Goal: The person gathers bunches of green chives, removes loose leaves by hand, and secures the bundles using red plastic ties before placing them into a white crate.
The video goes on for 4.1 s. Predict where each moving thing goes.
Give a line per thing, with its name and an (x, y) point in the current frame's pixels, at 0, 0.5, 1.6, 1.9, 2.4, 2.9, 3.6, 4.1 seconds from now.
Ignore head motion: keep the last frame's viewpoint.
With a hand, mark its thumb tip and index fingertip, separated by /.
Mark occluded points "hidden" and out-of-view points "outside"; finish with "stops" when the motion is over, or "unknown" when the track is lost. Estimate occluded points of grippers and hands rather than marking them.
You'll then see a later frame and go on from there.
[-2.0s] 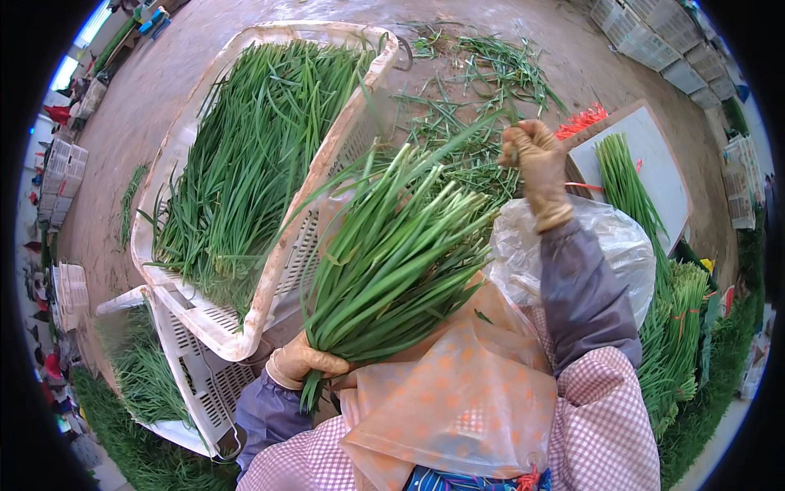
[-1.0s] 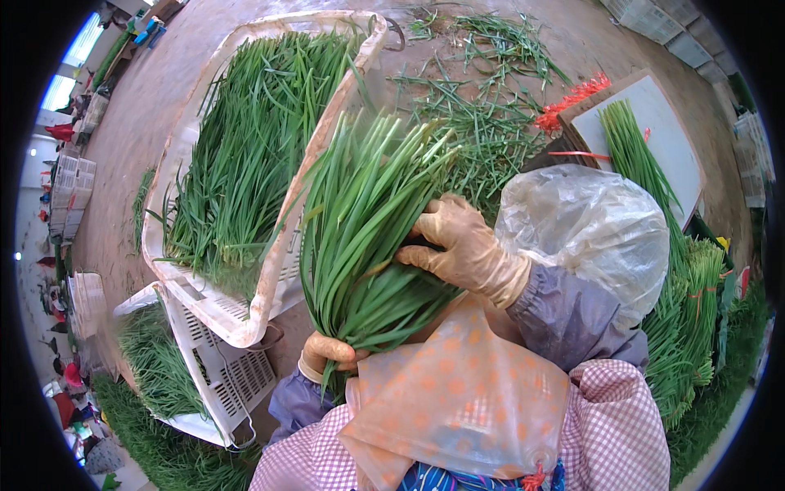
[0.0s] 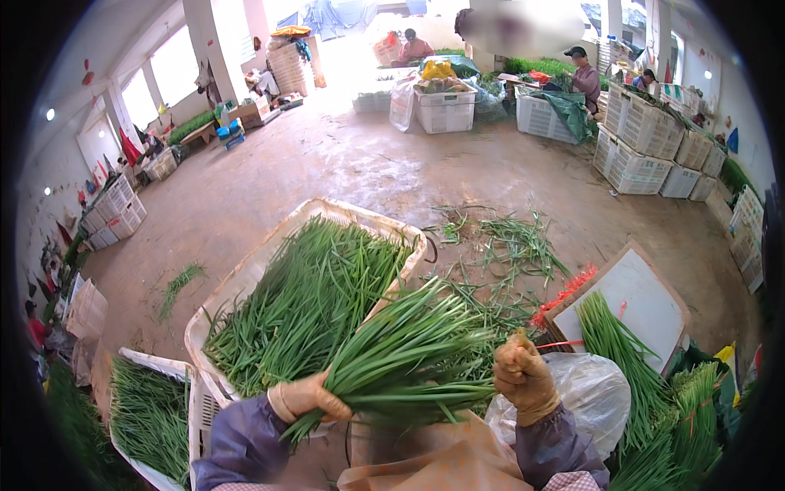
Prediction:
bunch of green chives: (399, 356) (387, 378) (388, 386) (387, 384) (384, 387) (384, 388) (379, 392) (385, 398)
left hand: (348, 417)/(369, 379) (349, 437)/(369, 413) (346, 444)/(370, 434) (347, 442)/(372, 432) (347, 444)/(369, 434) (341, 441)/(371, 430) (340, 443)/(367, 436) (340, 442)/(364, 437)
right hand: (523, 350)/(516, 356) (446, 361)/(449, 346) (449, 325)/(445, 318) (477, 305)/(468, 307) (457, 303)/(451, 310) (484, 286)/(472, 294) (455, 394)/(455, 397) (555, 344)/(552, 348)

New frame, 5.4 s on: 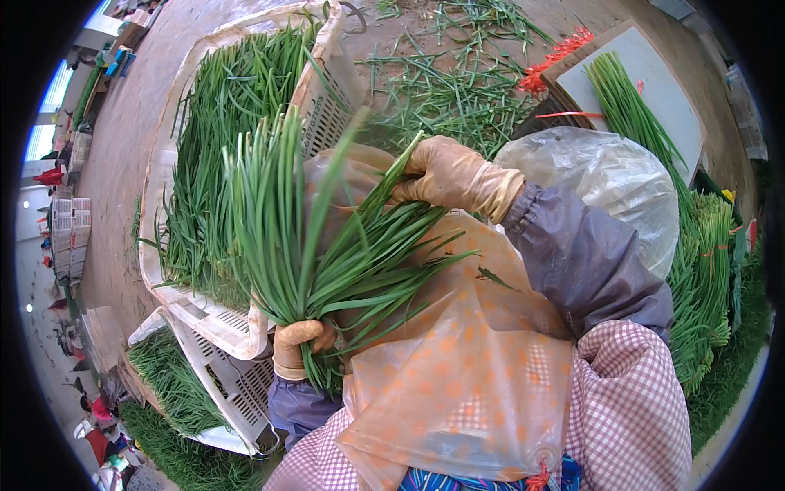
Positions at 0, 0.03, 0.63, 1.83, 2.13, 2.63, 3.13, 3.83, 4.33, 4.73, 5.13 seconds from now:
bunch of green chives: (325, 252) (323, 250) (336, 250) (312, 232) (322, 118) (378, 254) (381, 261) (391, 260) (378, 278) (394, 257) (391, 264)
left hand: (313, 324)/(320, 296) (313, 325)/(321, 298) (312, 326)/(327, 308) (313, 305)/(298, 247) (310, 266)/(319, 211) (347, 367)/(356, 332) (351, 367)/(360, 332) (358, 368)/(369, 332) (369, 363)/(374, 335) (367, 363)/(373, 336) (362, 360)/(369, 330)
right hand: (396, 198)/(391, 189) (394, 194)/(390, 182) (487, 152)/(490, 131) (480, 121)/(481, 112) (464, 119)/(427, 127) (531, 54)/(514, 54) (371, 179)/(367, 147) (481, 94)/(480, 78) (370, 217)/(370, 216) (482, 147)/(467, 156) (410, 202)/(416, 170)

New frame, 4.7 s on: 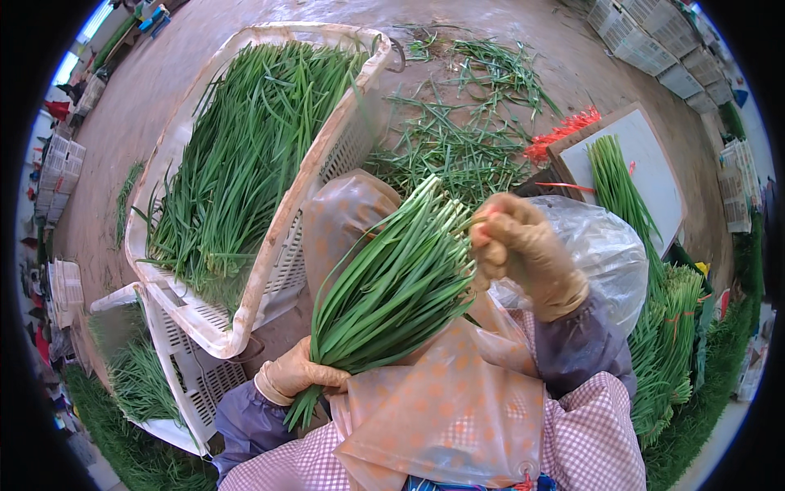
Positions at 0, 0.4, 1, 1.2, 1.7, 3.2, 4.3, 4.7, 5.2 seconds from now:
bunch of green chives: (392, 285) (388, 291) (381, 297) (374, 273) (375, 278) (372, 275) (374, 263) (442, 57) (400, 243)
left hand: (352, 378)/(359, 354) (346, 375)/(356, 348) (346, 381)/(357, 349) (340, 377)/(349, 328) (322, 370)/(334, 324) (318, 369)/(337, 322) (310, 347)/(329, 302) (317, 44)/(311, 63) (321, 306)/(335, 213)
right hand: (500, 204)/(487, 209) (419, 238)/(426, 211) (405, 247)/(402, 227) (406, 214)/(396, 194) (536, 126)/(524, 125) (390, 196)/(386, 191) (435, 184)/(420, 189) (509, 160)/(497, 165) (445, 194)/(404, 189)

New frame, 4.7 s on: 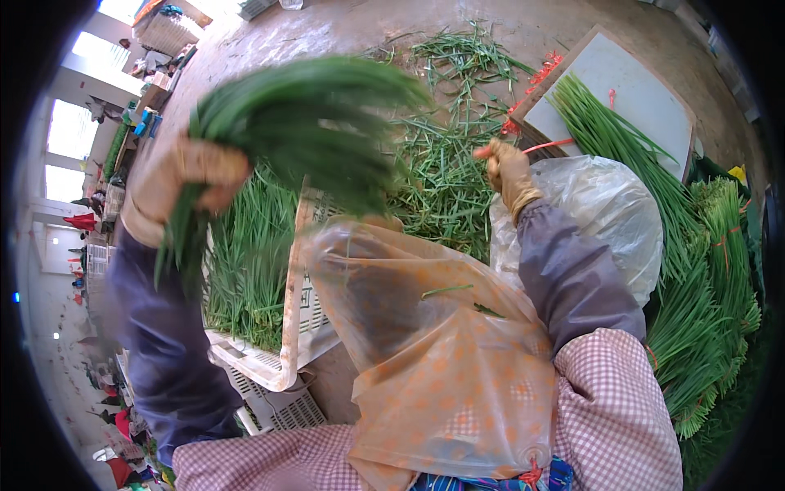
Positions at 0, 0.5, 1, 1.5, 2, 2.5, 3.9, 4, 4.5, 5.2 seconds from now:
bunch of green chives: (307, 123) (388, 267) (399, 309) (426, 304) (428, 312) (416, 314) (413, 317) (415, 316) (421, 310) (423, 312)
left hand: (216, 174)/(221, 186) (331, 338)/(309, 265) (345, 406)/(337, 351) (418, 317)/(402, 231) (422, 334)/(437, 286) (407, 317)/(422, 277) (414, 309)/(415, 263) stops
right hand: (476, 148)/(468, 157) (423, 206)/(386, 215) (405, 190)/(355, 213) (414, 210)/(378, 238) (493, 124)/(453, 132) (519, 164)/(470, 160) (413, 246)/(419, 240) (416, 241)/(422, 237) (451, 157)/(454, 152) (494, 125)/(492, 128)

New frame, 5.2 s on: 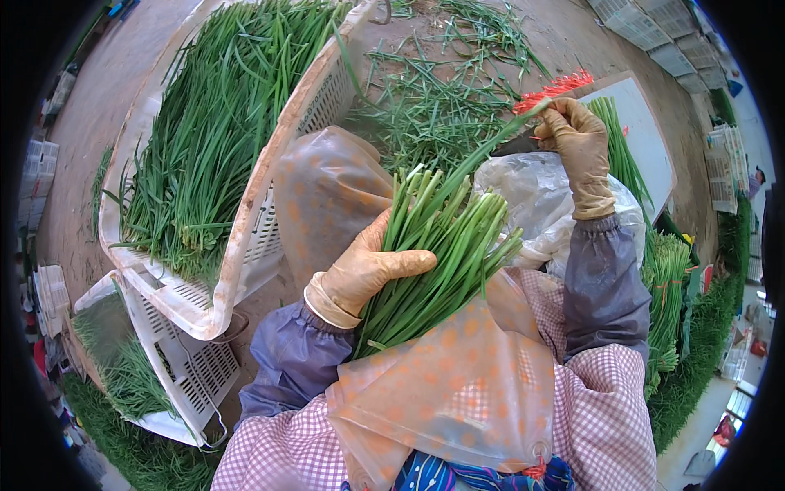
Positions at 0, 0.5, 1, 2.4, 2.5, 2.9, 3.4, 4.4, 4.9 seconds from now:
bunch of green chives: (435, 264) (439, 261) (429, 285) (441, 266) (439, 264) (440, 274) (432, 275) (406, 286) (402, 283)
left hand: (434, 260)/(433, 204) (436, 259)/(437, 209) (426, 227)/(459, 218) (436, 248)/(450, 216) (436, 247)/(448, 214) (441, 246)/(458, 221) (441, 249)/(462, 224) (441, 198)/(446, 200) (313, 269)/(315, 252)
right hand: (551, 108)/(545, 110) (613, 84)/(589, 66) (438, 200)/(417, 203) (458, 185)/(461, 178) (457, 176)/(458, 175) (444, 166)/(433, 151) (484, 159)/(463, 143) (481, 175)/(457, 135) (502, 182)/(475, 142)

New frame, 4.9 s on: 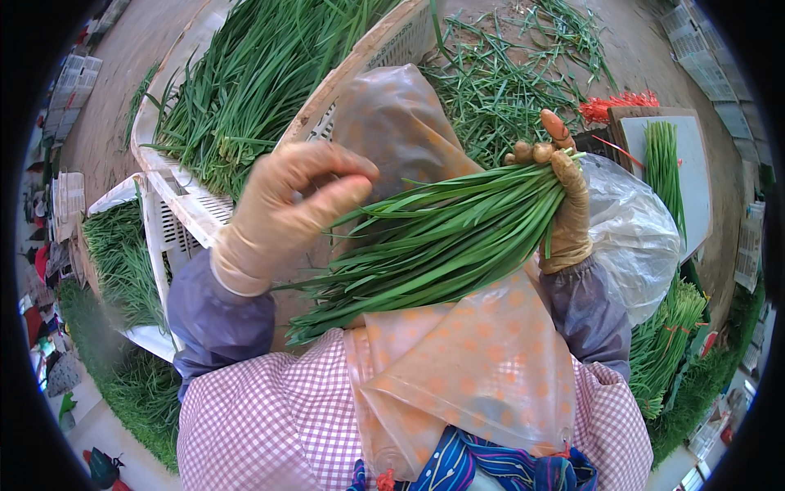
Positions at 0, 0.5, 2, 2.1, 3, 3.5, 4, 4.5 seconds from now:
bunch of green chives: (442, 236) (451, 235) (474, 206) (474, 206) (497, 214) (511, 221) (626, 162) (602, 170)
left hand: (360, 191)/(367, 176) (400, 200)/(404, 186) (364, 87)/(358, 81) (358, 78)/(350, 73) (471, 186)/(463, 167) (507, 198)/(498, 188) (354, 64)/(349, 62) outside
right hand: (565, 159)/(545, 117) (567, 161)/(548, 124) (632, 149)/(616, 131) (633, 149)/(616, 131) (614, 150)/(600, 132) (611, 150)/(597, 134) (730, 170)/(724, 149) (726, 194)/(721, 175)

